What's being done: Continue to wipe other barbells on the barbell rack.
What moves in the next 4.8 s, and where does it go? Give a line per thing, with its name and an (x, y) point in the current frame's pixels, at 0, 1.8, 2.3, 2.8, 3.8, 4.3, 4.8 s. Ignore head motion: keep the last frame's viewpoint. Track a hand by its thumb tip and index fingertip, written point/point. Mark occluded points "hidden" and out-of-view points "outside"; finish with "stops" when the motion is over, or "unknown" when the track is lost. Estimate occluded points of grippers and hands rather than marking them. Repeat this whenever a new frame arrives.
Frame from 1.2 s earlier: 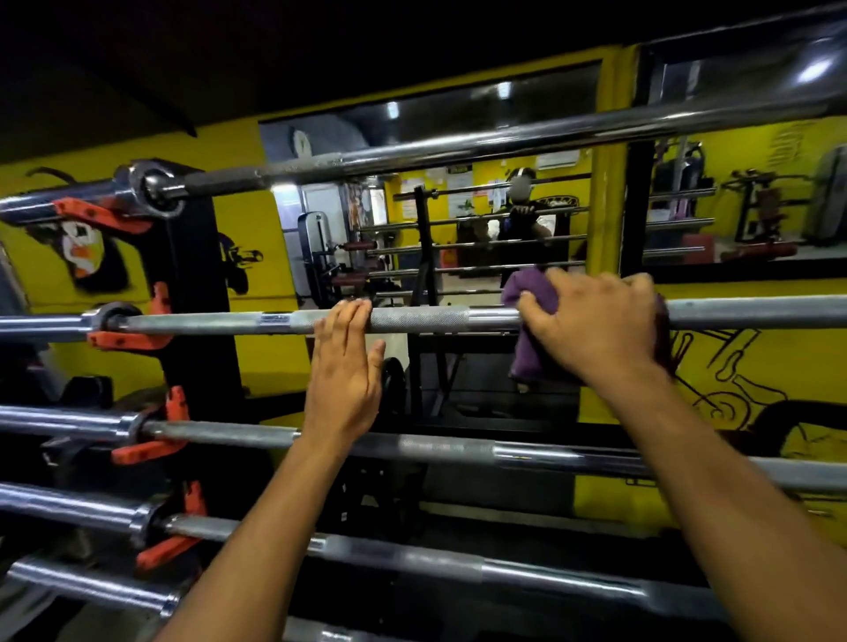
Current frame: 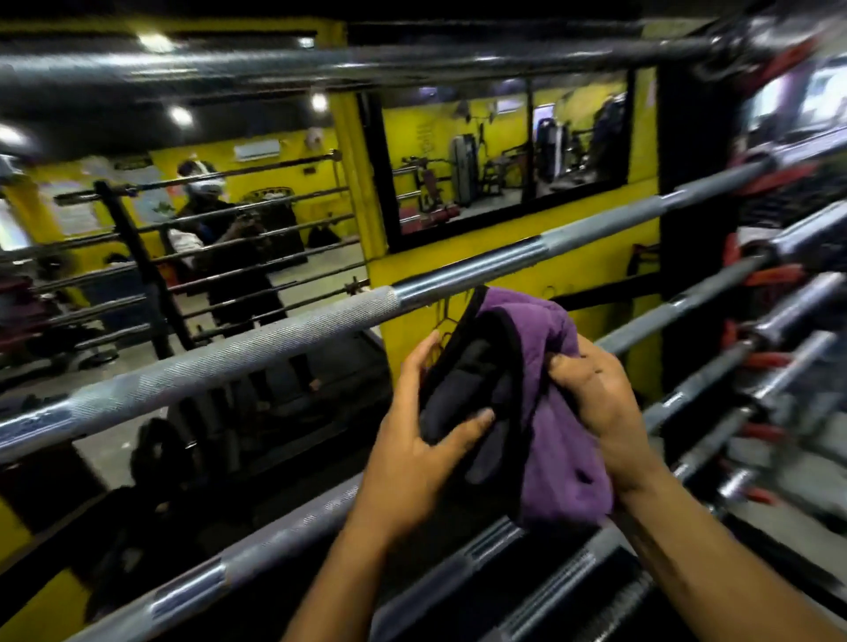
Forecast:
purple cleaning cloth: (519, 401) (632, 229) (630, 239) (628, 249) (604, 232) (590, 223) (563, 236)
left hand: (486, 416)/(459, 351) (464, 281)/(541, 231) unknown
right hand: (525, 363)/(501, 337) (701, 208)/(654, 227) unknown

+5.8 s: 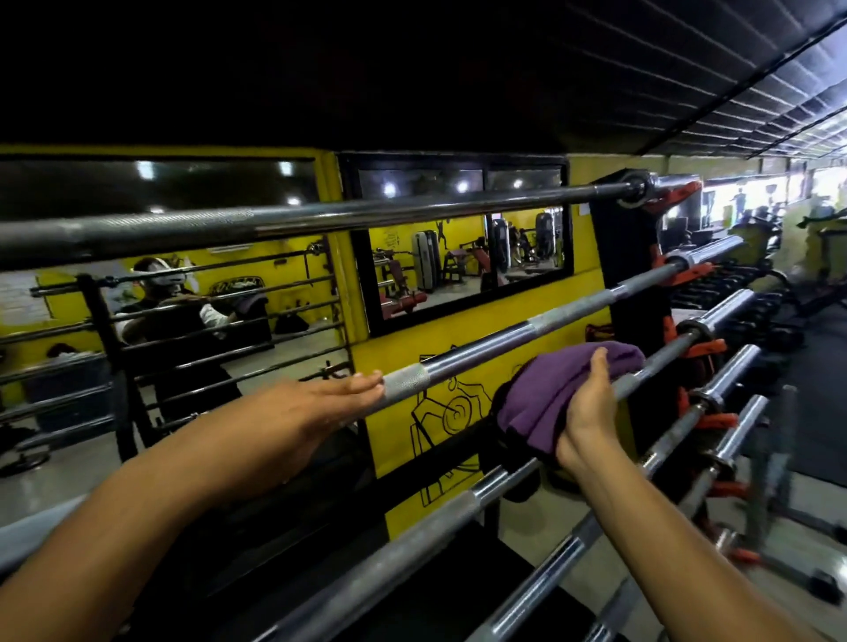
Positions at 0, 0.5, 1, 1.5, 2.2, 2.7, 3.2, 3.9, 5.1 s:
purple cleaning cloth: (556, 397) (428, 375) (482, 372) (497, 373) (482, 362) (435, 380) (341, 418) (397, 404) (277, 524)
left hand: (334, 417)/(397, 377) (322, 428)/(373, 391) (327, 427)/(372, 387) (324, 431)/(369, 384) (299, 444)/(333, 395) (19, 559)/(112, 464) (32, 573)/(72, 469) (31, 570)/(64, 474) (8, 639)/(35, 514)
right hand: (597, 346)/(560, 353) (474, 347)/(447, 362) (521, 329)/(500, 349) (529, 324)/(506, 349) (472, 312)/(482, 288) (349, 392)/(369, 374) (211, 427)/(260, 425) (300, 384)/(325, 387) (236, 578)/(230, 512)

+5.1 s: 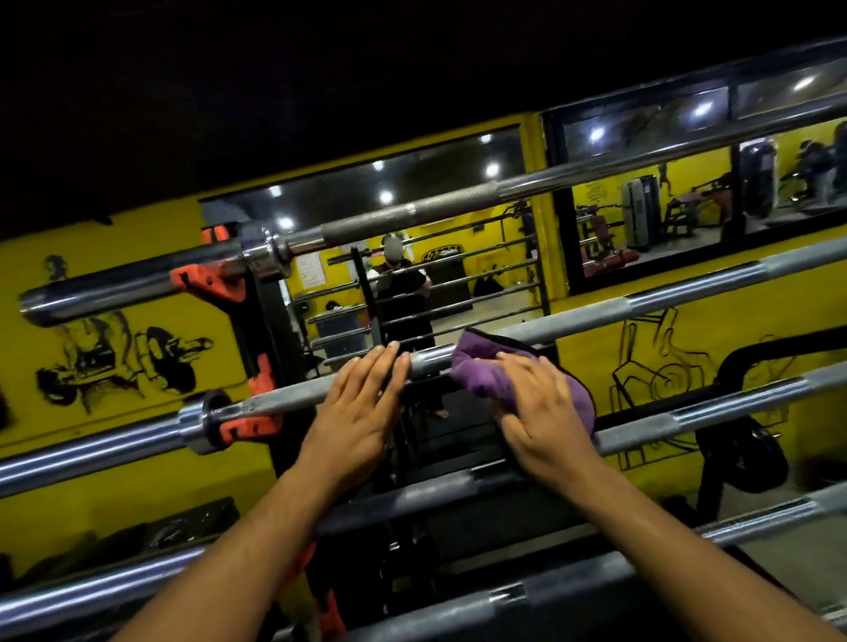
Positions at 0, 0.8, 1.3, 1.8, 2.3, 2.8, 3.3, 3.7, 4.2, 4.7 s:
purple cleaning cloth: (516, 380) outside outside outside (327, 389) (289, 412) (400, 352) (281, 410) (366, 382) (398, 356)
left hand: (391, 410)/(399, 354) outside/(90, 609) outside outside (192, 444)/(214, 380) (196, 442)/(202, 369) stops
right hand: (495, 402)/(488, 369) (334, 634)/(377, 579) outside (205, 598)/(190, 623) (310, 342)/(335, 327) (261, 406)/(290, 378) (388, 333)/(409, 349) (267, 376)/(270, 392) (343, 361)/(357, 358) (378, 331)/(400, 338)

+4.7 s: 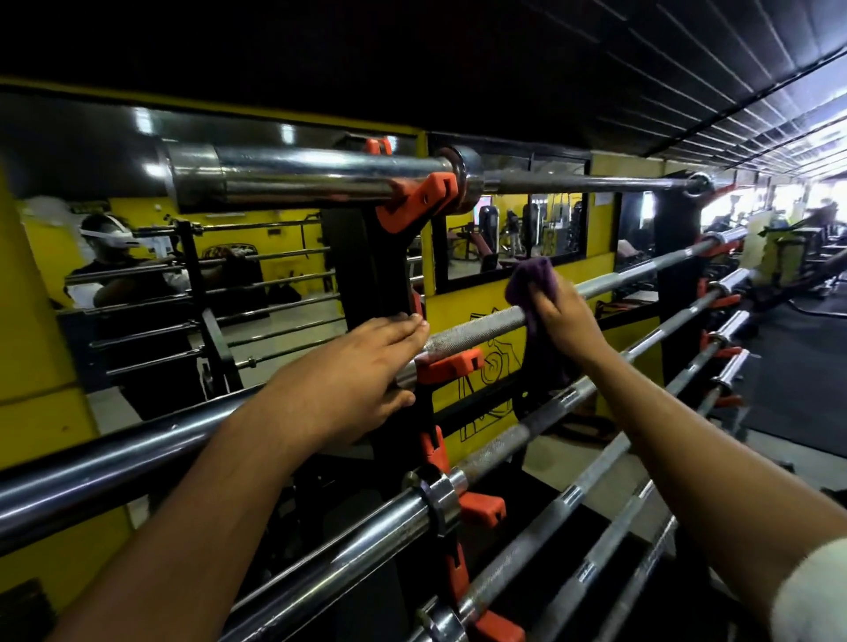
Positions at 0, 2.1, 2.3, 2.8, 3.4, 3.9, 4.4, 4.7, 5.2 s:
purple cleaning cloth: (536, 304) (648, 366) (632, 330) (595, 293) (605, 284) (563, 299) (568, 307) (553, 326) (466, 334)
left hand: (422, 384)/(438, 303) (568, 319)/(599, 277) (523, 339)/(562, 301) (513, 334)/(563, 302) (513, 332)/(556, 302) (507, 338)/(548, 300) (501, 337)/(549, 302) (488, 325)/(515, 299) (442, 346)/(451, 319)
right hand: (526, 281)/(524, 291) (704, 345)/(664, 325) (606, 308)/(606, 323) (611, 288)/(595, 283) (640, 263)/(610, 276) (602, 281)/(580, 285) (600, 292)/(566, 293) (593, 286)/(551, 303) (487, 326)/(435, 331)

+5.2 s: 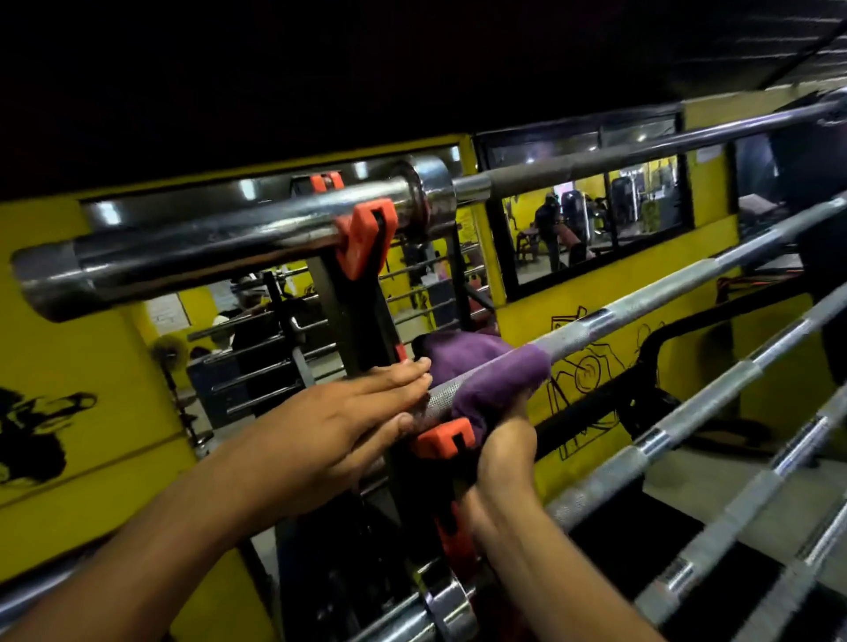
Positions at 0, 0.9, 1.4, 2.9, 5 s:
purple cleaning cloth: (483, 375) (487, 379) (568, 357) (402, 403) hidden
left hand: (411, 417)/(437, 371) (413, 441)/(437, 387) (317, 486)/(344, 390) (89, 636)/(129, 526) outside/(133, 534)
right hand: (507, 363)/(448, 373) (514, 365)/(469, 370) (602, 320)/(536, 344) (311, 384)/(340, 359) unknown

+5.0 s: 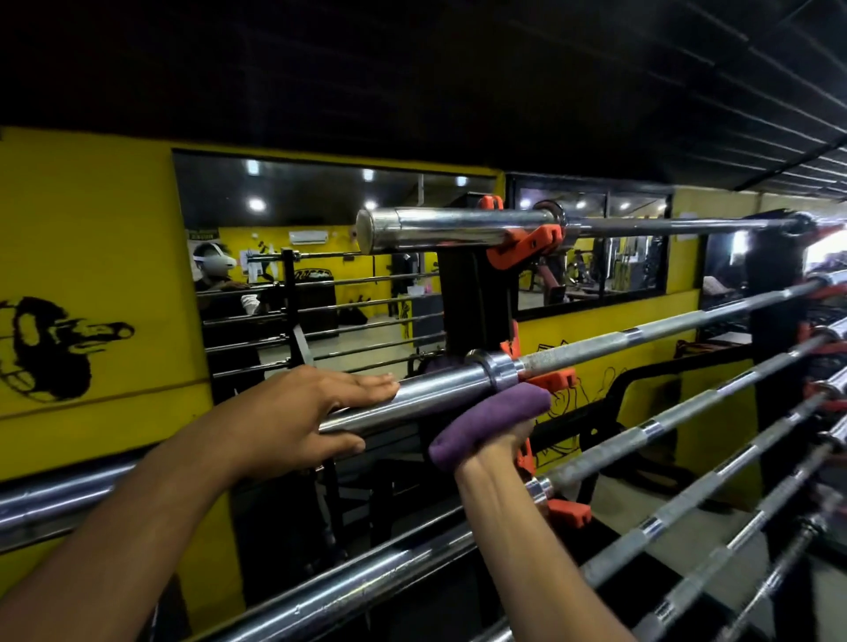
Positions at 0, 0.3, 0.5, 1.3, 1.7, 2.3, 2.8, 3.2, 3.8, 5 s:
purple cleaning cloth: hidden hidden (489, 467) (455, 383) (419, 391) (425, 392) (484, 519) outside outside (418, 411)
left hand: (369, 446)/(409, 386) (369, 438)/(404, 378) (372, 425)/(399, 379) (321, 454)/(371, 397) (322, 450)/(369, 397) (321, 451)/(370, 398) (371, 493)/(390, 386) outside outside (72, 501)/(168, 430)

